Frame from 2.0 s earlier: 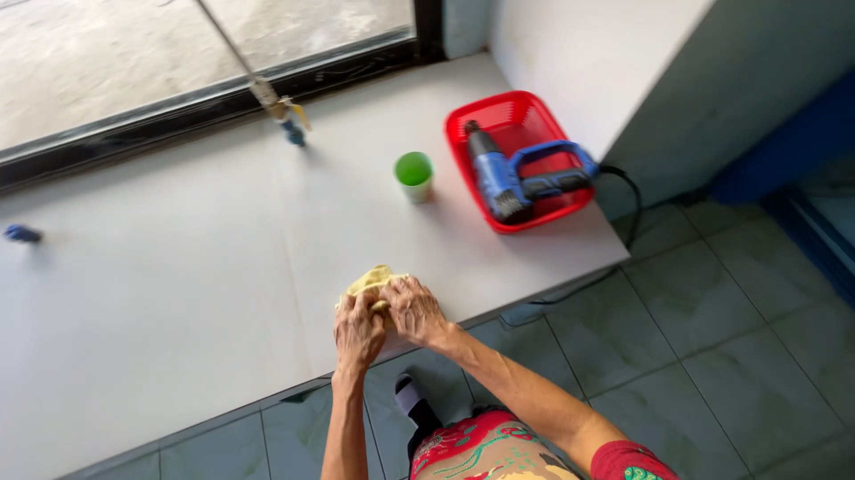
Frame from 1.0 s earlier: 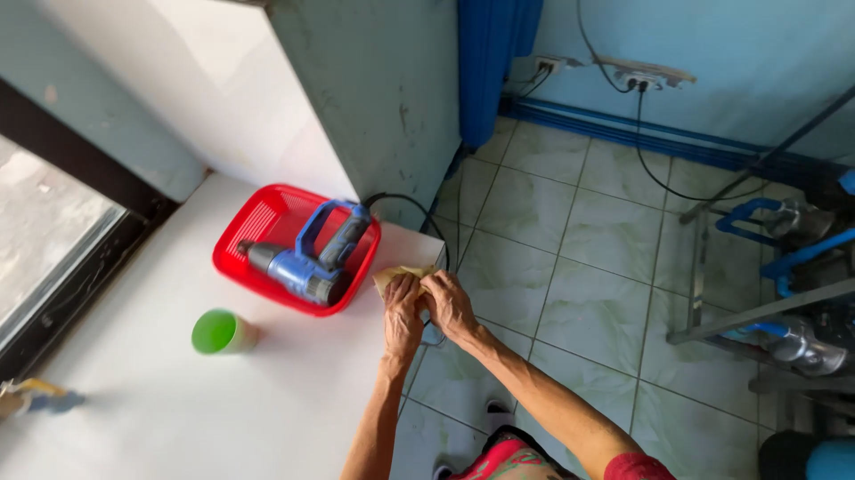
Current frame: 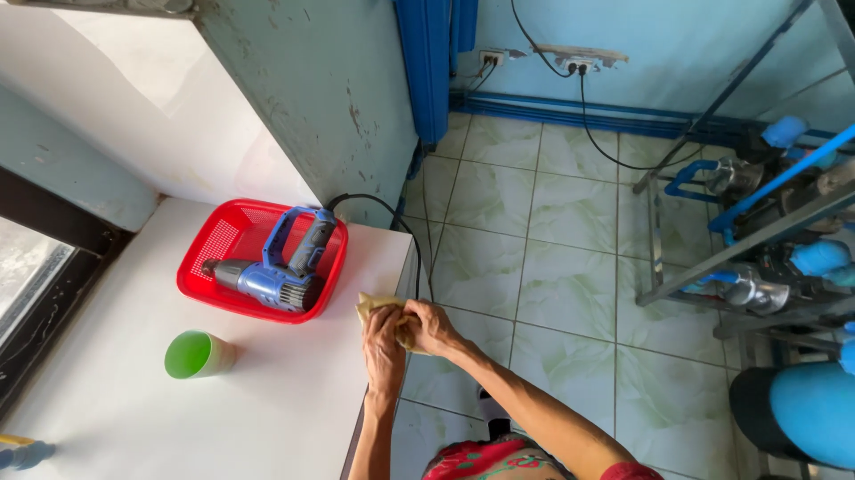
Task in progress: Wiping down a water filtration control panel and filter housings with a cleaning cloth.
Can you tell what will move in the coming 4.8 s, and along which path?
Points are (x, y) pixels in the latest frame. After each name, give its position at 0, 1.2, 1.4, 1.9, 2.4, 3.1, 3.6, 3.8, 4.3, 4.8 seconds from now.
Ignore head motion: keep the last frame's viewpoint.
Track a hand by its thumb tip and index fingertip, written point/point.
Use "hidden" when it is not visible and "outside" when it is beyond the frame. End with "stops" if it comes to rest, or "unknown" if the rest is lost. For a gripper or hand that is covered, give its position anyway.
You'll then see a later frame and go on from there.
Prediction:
yellow cleaning cloth: (387, 315) (533, 241) (539, 220) (562, 150) (549, 96) (546, 24) (534, 0) outside outside outside
left hand: (394, 327)/(401, 310) (524, 227)/(531, 224) (542, 210)/(527, 191) (567, 148)/(550, 119) (514, 88)/(515, 79) (519, 46)/(525, 44) (527, 16)/(518, 18) (524, 4)/(514, 9) outside outside
right hand: (409, 317)/(409, 310) (562, 220)/(540, 226) (564, 197)/(541, 205) (577, 129)/(548, 135) (576, 59)/(562, 70) outside outside outside outside outside

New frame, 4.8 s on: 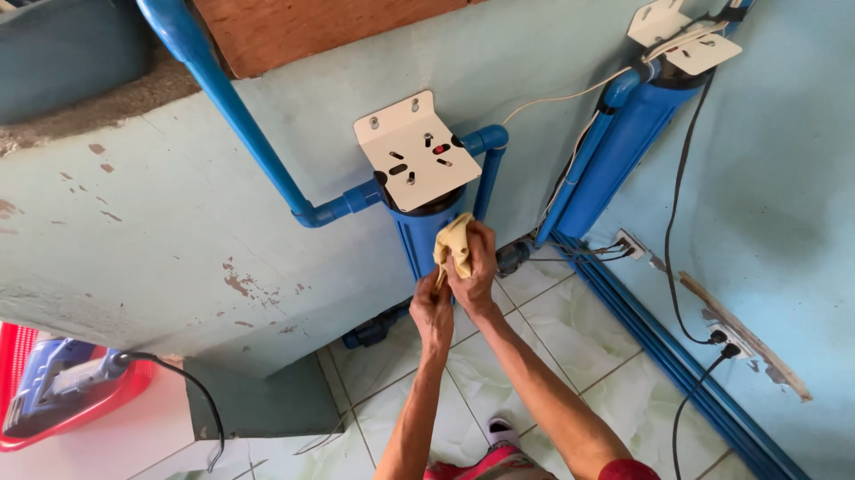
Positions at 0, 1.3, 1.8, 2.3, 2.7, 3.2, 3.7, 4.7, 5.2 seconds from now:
yellow cleaning cloth: (453, 244) (412, 237) (405, 267) (393, 249) (399, 285) (450, 230) (468, 286) (488, 238) (494, 211)
left hand: (447, 278)/(440, 264) (393, 260)/(384, 247) (408, 293)/(406, 279) (396, 281)/(393, 262) (406, 320)/(409, 306) (434, 272)/(430, 255) (467, 323)/(467, 315) (491, 291)/(482, 275) (507, 264)/(497, 250)
right hand: (451, 244)/(464, 228) (415, 237)/(425, 223) (385, 273)/(393, 259) (381, 254)/(383, 235) (394, 291)/(389, 272) (439, 224)/(454, 212) (458, 278)/(472, 263) (493, 244)/(491, 223) (504, 212)/(494, 199)

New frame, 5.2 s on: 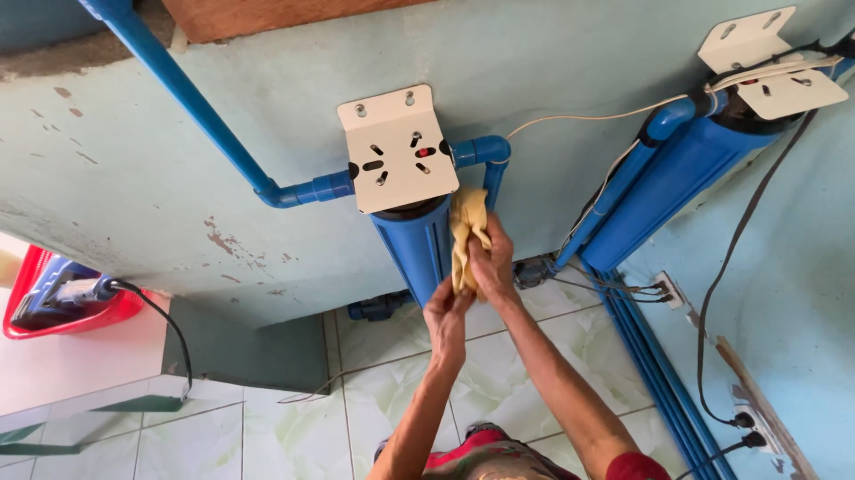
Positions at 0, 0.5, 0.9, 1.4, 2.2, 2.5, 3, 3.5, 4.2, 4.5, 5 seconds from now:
yellow cleaning cloth: (466, 232) (454, 262) (455, 258) (451, 291) (372, 309) (335, 269) (346, 234) (359, 227) (362, 237) (362, 225) (381, 290)
left hand: (467, 291)/(463, 273) (453, 306)/(450, 289) (452, 306)/(452, 292) (451, 319)/(449, 308) (364, 319)/(380, 304) (336, 273)/(355, 261) (350, 243)/(348, 230) (364, 230)/(362, 223) (359, 238)/(363, 218) (369, 232)/(372, 217) (389, 285)/(393, 280)
right hand: (476, 236)/(467, 220) (462, 262)/(460, 234) (460, 253)/(457, 234) (461, 275)/(453, 254) (347, 343)/(334, 317) (329, 307)/(323, 283) (329, 286)/(340, 267) (304, 274)/(329, 251) (330, 289)/(347, 268) (340, 287)/(353, 262) (361, 324)/(369, 310)

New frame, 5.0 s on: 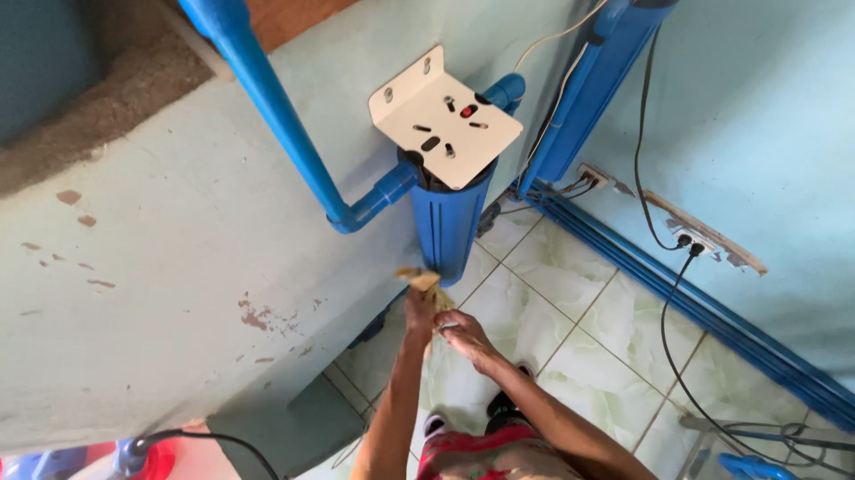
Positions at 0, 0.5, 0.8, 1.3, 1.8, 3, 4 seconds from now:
yellow cleaning cloth: (430, 293) (472, 312) (477, 309) (465, 299) (476, 246) (574, 153) (571, 145)
left hand: (430, 287)/(428, 281) (453, 292)/(462, 285) (452, 316)/(461, 317) (450, 297)/(454, 291) (461, 253)/(460, 241) (574, 193)/(575, 178) (597, 190)/(596, 170)
right hand: (441, 331)/(435, 316) (487, 301)/(475, 296) (497, 301)/(491, 292) (479, 285)/(473, 281) (497, 225)/(492, 219) (604, 136)/(592, 97) (576, 132)/(568, 101)

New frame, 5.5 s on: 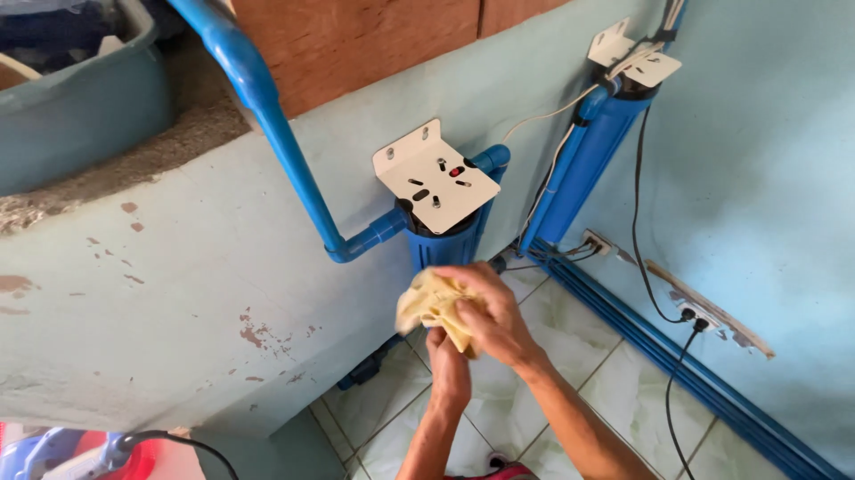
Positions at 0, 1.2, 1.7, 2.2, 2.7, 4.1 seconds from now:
yellow cleaning cloth: (436, 305) (480, 299) (462, 241) (443, 242) (441, 246) (445, 236)
left hand: (460, 318)/(467, 306) (424, 333)/(454, 294) (482, 288)/(491, 270) (466, 295)/(477, 277) (462, 303)/(475, 284) (450, 297)/(457, 280)
right hand: (461, 304)/(439, 275) (507, 294)/(486, 266) (431, 201)/(436, 187) (402, 228)/(410, 222) (411, 218)/(424, 222) (403, 210)/(399, 202)

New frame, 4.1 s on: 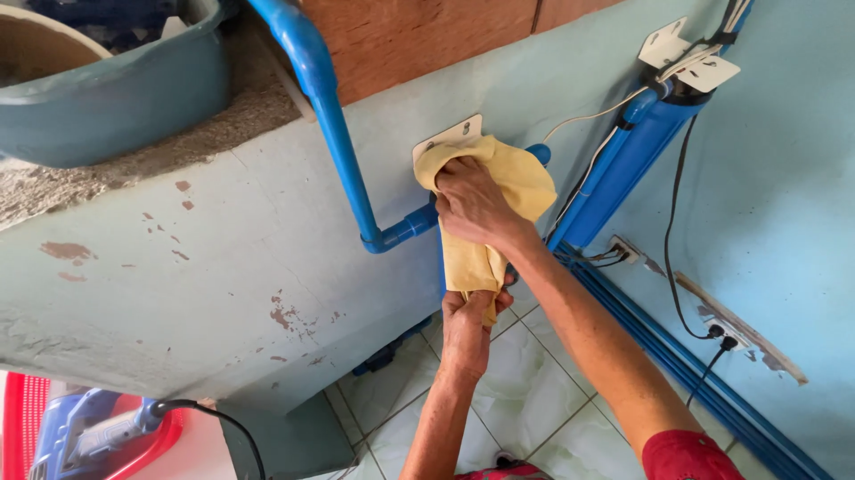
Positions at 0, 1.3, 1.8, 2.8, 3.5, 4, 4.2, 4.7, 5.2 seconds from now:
yellow cleaning cloth: (484, 220) (486, 214) (489, 208) (506, 242) (483, 239) (426, 239) (400, 264) (385, 225) (391, 248)
left hand: (487, 281)/(494, 264) (487, 280)/(496, 268) (489, 280)/(497, 270) (512, 287)/(523, 282) (474, 302)/(481, 280) (381, 316)/(374, 284) (365, 308)/(356, 278) (363, 252)/(337, 218) (380, 261)/(363, 246)
right hand: (443, 193)/(438, 184) (452, 175)/(468, 137) (454, 184)/(451, 150) (478, 198)/(483, 197) (483, 238)/(475, 230) (383, 268)/(374, 248) (397, 290)/(381, 271) (368, 242)/(364, 221) (385, 261)/(377, 244)

